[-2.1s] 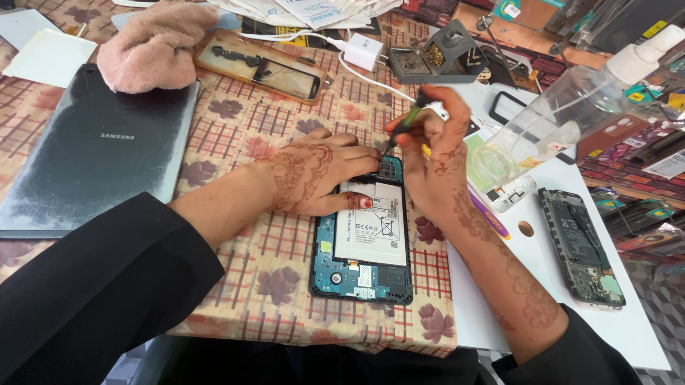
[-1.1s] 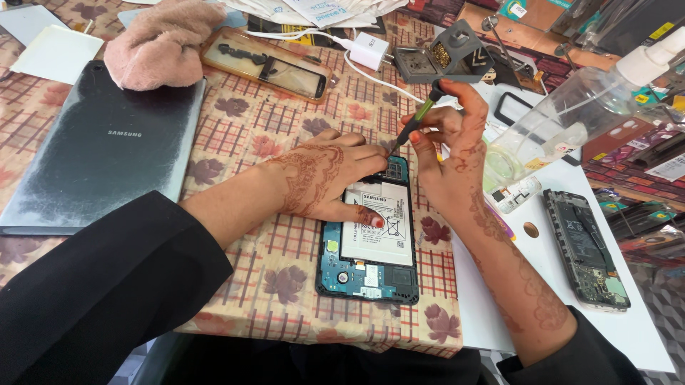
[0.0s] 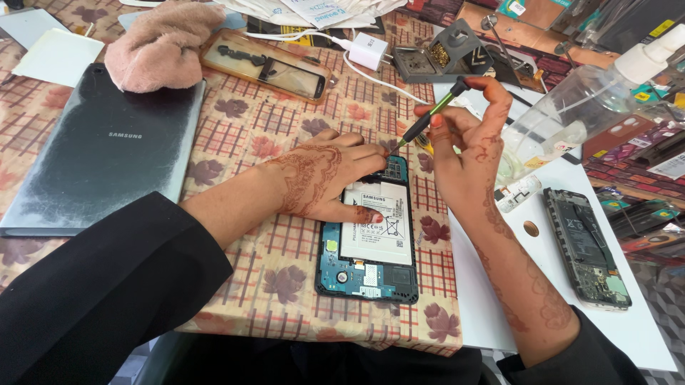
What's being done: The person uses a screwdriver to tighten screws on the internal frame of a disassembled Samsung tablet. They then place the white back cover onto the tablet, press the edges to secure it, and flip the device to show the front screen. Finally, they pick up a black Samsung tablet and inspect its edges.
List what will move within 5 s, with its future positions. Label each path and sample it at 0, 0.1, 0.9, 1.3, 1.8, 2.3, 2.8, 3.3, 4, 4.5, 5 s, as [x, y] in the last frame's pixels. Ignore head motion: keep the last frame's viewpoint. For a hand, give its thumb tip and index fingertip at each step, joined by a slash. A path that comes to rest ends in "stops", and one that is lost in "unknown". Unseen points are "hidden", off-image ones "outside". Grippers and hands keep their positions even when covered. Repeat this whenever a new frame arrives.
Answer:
green and black screwdriver: [431, 113] [433, 115] [445, 117] [465, 112] [424, 154] [425, 173] stops
white Samsung back cover: [510, 182] [510, 182] [510, 182] [510, 182] [510, 182] [510, 182] [510, 182] [510, 182] [472, 141] [470, 92] [523, 100]
clear spray bottle: [568, 114] [568, 114] [568, 114] [568, 114] [568, 114] [568, 114] [608, 110] [602, 115] [610, 112] stops
right hand: [434, 122]/[469, 91] [423, 116]/[470, 85] [422, 119]/[474, 90] [446, 115]/[469, 79] [413, 163]/[414, 128] [533, 114]/outside [555, 128]/[672, 102] [558, 120]/[665, 107] [447, 160]/[455, 152] [474, 115]/[480, 118] [562, 107]/[553, 90]

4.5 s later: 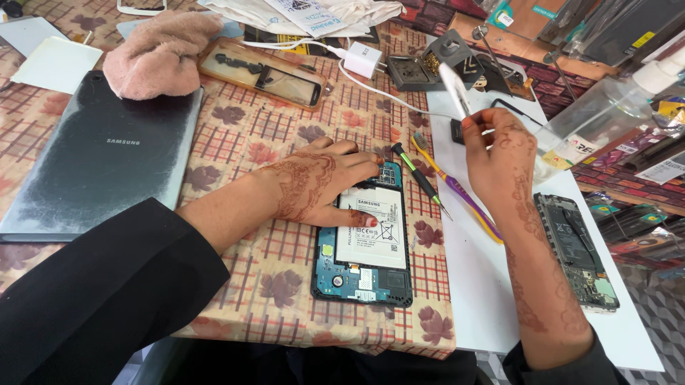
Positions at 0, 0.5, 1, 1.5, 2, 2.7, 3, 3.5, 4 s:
Samsung tablet body with exposed battery: [363, 233] [363, 233] [363, 233] [363, 233] [362, 233] [360, 234] [361, 235] [355, 255] [354, 261]
white Samsung back cover: [460, 102] [511, 110] [495, 111] [384, 193] [361, 221] [363, 227] [364, 228] [356, 255] [355, 262]
left hand: [366, 228]/[371, 178] [366, 228]/[371, 178] [362, 183]/[364, 157] [342, 132]/[334, 109] [339, 159]/[333, 140] [342, 170]/[333, 142] [335, 200]/[335, 151] [334, 219]/[341, 171] [330, 229]/[346, 182]
right hand: [467, 122]/[473, 124] [551, 114]/[542, 97] [545, 132]/[543, 115] [428, 167]/[411, 169] [412, 212]/[400, 151] [401, 216]/[400, 162] [396, 222]/[396, 160] [393, 250]/[384, 180] [401, 285]/[370, 179]

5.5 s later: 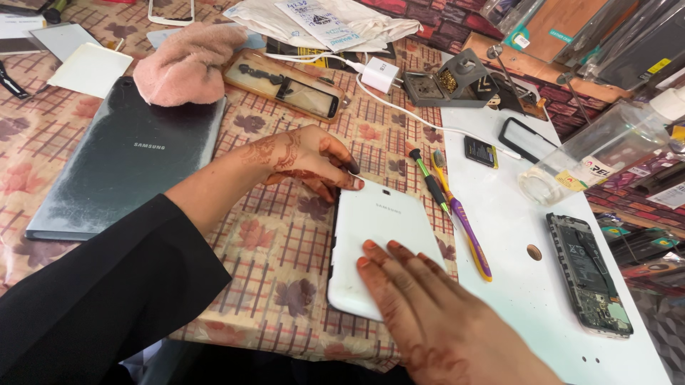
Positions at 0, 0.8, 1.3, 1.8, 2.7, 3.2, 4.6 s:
Samsung tablet body with exposed battery: [380, 246] [357, 218] [354, 220] [357, 221] [358, 222] [360, 221] [386, 113]
white Samsung back cover: [382, 244] [358, 216] [354, 218] [357, 219] [358, 220] [360, 219] [387, 113]
left hand: [356, 186]/[354, 178] [350, 140]/[349, 148] [351, 139]/[349, 143] [354, 137]/[349, 143] [354, 139]/[344, 138] [357, 141]/[351, 146] [363, 112]/[369, 74]
right hand: [409, 320]/[378, 258] [338, 327]/[336, 241] [398, 151]/[397, 145] [402, 152]/[393, 155] [403, 153]/[395, 154] [406, 153]/[399, 153] [417, 143]/[454, 96]

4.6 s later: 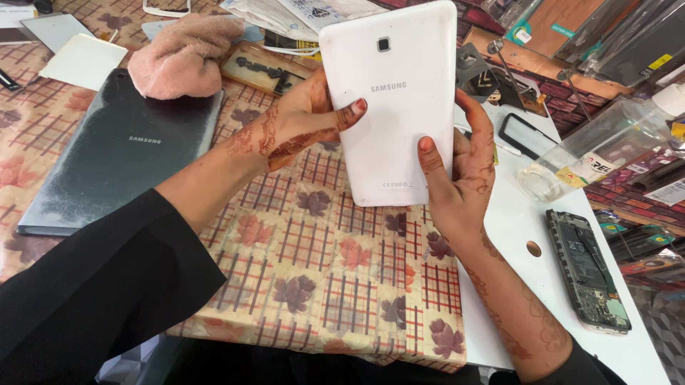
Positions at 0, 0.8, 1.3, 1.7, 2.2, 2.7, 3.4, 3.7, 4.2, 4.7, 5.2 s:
Samsung tablet body with exposed battery: [390, 109] [389, 107] [388, 110] [392, 98] [388, 110] [383, 124] [376, 146] [377, 145] [377, 145] [379, 145] [373, 160]
white Samsung back cover: [390, 109] [389, 109] [388, 111] [382, 114] [390, 113] [393, 122] [377, 145] [378, 144] [378, 144] [380, 144] [375, 159]
left hand: [366, 108]/[372, 69] [360, 99]/[364, 67] [364, 124]/[369, 75] [362, 152]/[376, 83] [365, 148]/[369, 56] [367, 115]/[360, 73] [363, 123]/[366, 82] [366, 119]/[369, 91] [367, 117]/[368, 93] [367, 119]/[368, 95] [370, 131]/[364, 113]
right hand: [420, 140]/[459, 92] [433, 137]/[448, 86] [436, 138]/[432, 117] [431, 144]/[426, 134] [437, 138]/[430, 130] [440, 130]/[428, 115] [406, 145]/[420, 112] [406, 144]/[412, 116] [410, 146]/[423, 112] [408, 146]/[404, 130] [407, 154]/[397, 151]

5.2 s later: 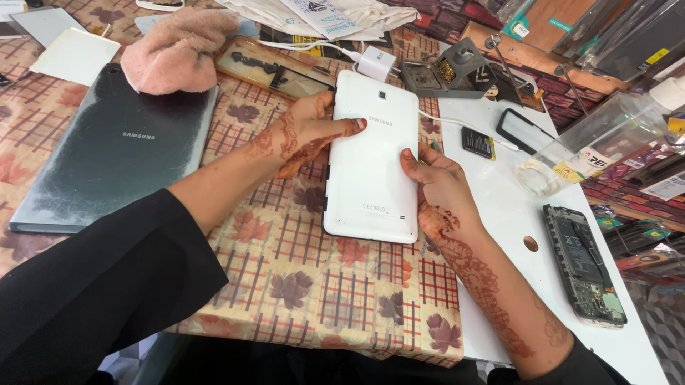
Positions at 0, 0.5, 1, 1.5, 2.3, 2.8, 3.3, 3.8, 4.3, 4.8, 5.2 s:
Samsung tablet body with exposed battery: [371, 157] [387, 150] [376, 126] [377, 128] [388, 87] [387, 96] [382, 108] [363, 114] [359, 111] stops
white Samsung back cover: [374, 156] [388, 148] [376, 124] [377, 125] [388, 87] [374, 105] [371, 115] [360, 116] [357, 112] stops
left hand: [368, 128]/[363, 111] [370, 189]/[378, 148] [362, 169]/[371, 121] [359, 177]/[367, 121] [361, 157]/[365, 87] [349, 75]/[342, 23] [320, 63]/[329, 51] [300, 45]/[309, 51] [296, 45]/[305, 46] [297, 54]/[304, 55] [298, 66]/[299, 63]
right hand: [405, 152]/[396, 148] [422, 145]/[412, 144] [404, 185]/[400, 138] [396, 195]/[400, 158] [400, 166]/[408, 126] [440, 158]/[443, 127] [425, 163]/[437, 133] [419, 159]/[431, 150] [411, 151]/[417, 133] [395, 164]/[396, 152] [397, 164]/[406, 150]

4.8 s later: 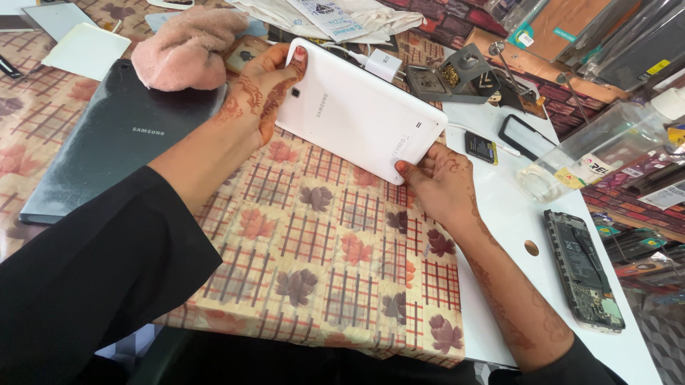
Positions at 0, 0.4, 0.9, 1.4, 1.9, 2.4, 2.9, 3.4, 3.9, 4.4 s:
Samsung tablet body with exposed battery: [359, 111] [360, 114] [371, 116] [390, 109] [397, 103] [380, 105] [399, 97] [376, 104] [355, 105] [359, 107]
white Samsung back cover: [359, 111] [360, 114] [371, 116] [390, 109] [397, 103] [380, 105] [399, 97] [372, 107] [347, 110] [347, 114]
left hand: [303, 55]/[310, 55] [304, 66]/[305, 63] [327, 74]/[328, 68] [338, 117]/[338, 111] [332, 83]/[335, 90] [314, 70]/[317, 85] [324, 60]/[334, 68] [297, 36]/[298, 35] [273, 26]/[268, 17] [281, 18]/[321, 12]
right hand: [399, 165]/[400, 153] [401, 165]/[409, 152] [413, 161]/[409, 152] [434, 161]/[430, 149] [438, 154]/[431, 154] [416, 156]/[409, 155] [417, 162]/[435, 137] [402, 164]/[431, 153] [375, 180]/[396, 165] [415, 173]/[409, 148]

